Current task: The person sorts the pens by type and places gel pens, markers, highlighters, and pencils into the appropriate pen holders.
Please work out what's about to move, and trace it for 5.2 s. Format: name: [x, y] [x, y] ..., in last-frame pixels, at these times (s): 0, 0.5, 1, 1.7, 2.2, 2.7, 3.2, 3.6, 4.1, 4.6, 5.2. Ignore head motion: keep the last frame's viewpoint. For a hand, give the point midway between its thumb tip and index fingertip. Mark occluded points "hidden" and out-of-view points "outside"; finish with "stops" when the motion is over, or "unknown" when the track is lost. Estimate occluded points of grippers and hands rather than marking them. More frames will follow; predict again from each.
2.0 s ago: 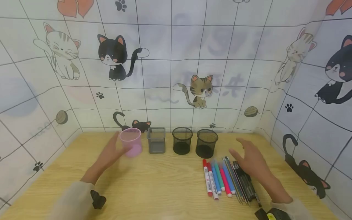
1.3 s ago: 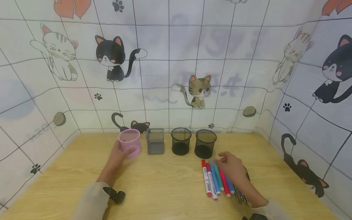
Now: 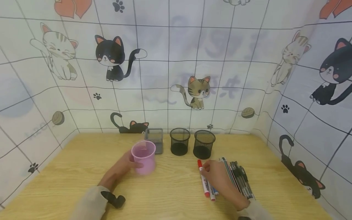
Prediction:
pink round pen holder: [144, 157] [149, 158] [149, 158] [149, 158] [153, 159] stops
white marker with red cap: [203, 178] [198, 179] [199, 178] [196, 165] [191, 155] [187, 141] [178, 137] [169, 140] [160, 153] stops
left hand: [146, 156] [151, 157] [151, 157] [151, 157] [154, 159] stops
right hand: [204, 170] [198, 173] [198, 175] [196, 163] [192, 152] [188, 139] [179, 136] [171, 138] [167, 143] stops

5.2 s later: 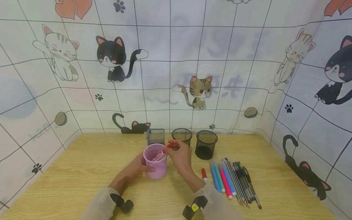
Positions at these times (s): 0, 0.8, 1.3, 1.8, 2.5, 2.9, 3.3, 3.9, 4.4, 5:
white marker with red cap: [205, 178] [205, 178] [205, 178] [205, 178] [205, 189] [204, 189] [203, 190] [201, 190] [202, 186] [193, 168]
right hand: [168, 145] [174, 149] [190, 153] [204, 160] [204, 173] [203, 176] [201, 179] [201, 185] [202, 182] [195, 164]

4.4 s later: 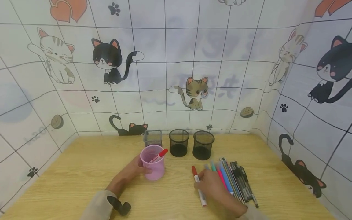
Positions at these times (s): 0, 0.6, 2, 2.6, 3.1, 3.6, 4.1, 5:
white marker with red cap: [199, 186] [189, 169] [173, 146] [162, 152] [160, 154] stops
right hand: [200, 182] [192, 164] [176, 145] [168, 146] [168, 148] [168, 149] [177, 156] [209, 166]

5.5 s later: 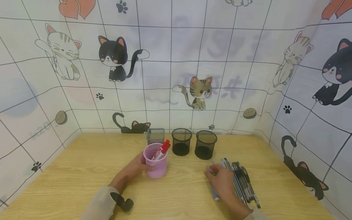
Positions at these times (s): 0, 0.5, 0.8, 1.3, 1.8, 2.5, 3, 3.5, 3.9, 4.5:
light blue highlighter pen: [213, 186] [208, 184] [208, 184] [206, 184] [207, 183] [199, 164] [187, 148] [180, 138] [176, 141] [169, 146]
right hand: [210, 169] [208, 173] [207, 175] [205, 179] [206, 177] [198, 159] [189, 144] [182, 138] [178, 141] [171, 147]

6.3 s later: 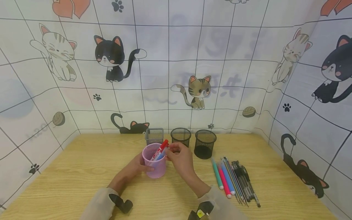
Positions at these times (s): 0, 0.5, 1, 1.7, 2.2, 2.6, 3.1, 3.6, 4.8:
pink round pen holder: [155, 161] [154, 161] [155, 161] [155, 161] [137, 156] [127, 145] [128, 142] stops
gray square mesh pen holder: [155, 137] [155, 137] [155, 137] [155, 137] [155, 137] [155, 137] [155, 137] [155, 137] [156, 153]
white marker with red cap: [158, 150] [158, 150] [158, 150] [158, 150] [140, 147] [133, 136] [133, 133] stops
white marker with red cap: [160, 152] [160, 152] [160, 152] [160, 152] [143, 149] [134, 137] [134, 135] stops
light blue highlighter pen: [163, 153] [163, 154] [163, 153] [163, 153] [168, 139] [179, 133] [181, 131] [180, 133] [176, 135]
left hand: [157, 159] [157, 159] [157, 159] [157, 158] [140, 154] [128, 143] [127, 146] [141, 158] [159, 153]
right hand: [168, 149] [168, 149] [167, 149] [168, 145] [182, 131] [193, 125] [196, 124] [194, 125] [190, 129]

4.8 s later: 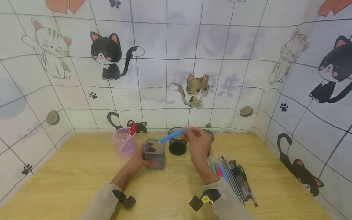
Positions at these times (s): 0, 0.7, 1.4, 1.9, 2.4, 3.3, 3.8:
light blue highlighter pen: [174, 135] [165, 144] [161, 148] stops
right hand: [188, 128] [175, 137] [169, 141] [175, 141] [200, 146] [217, 158] [217, 162]

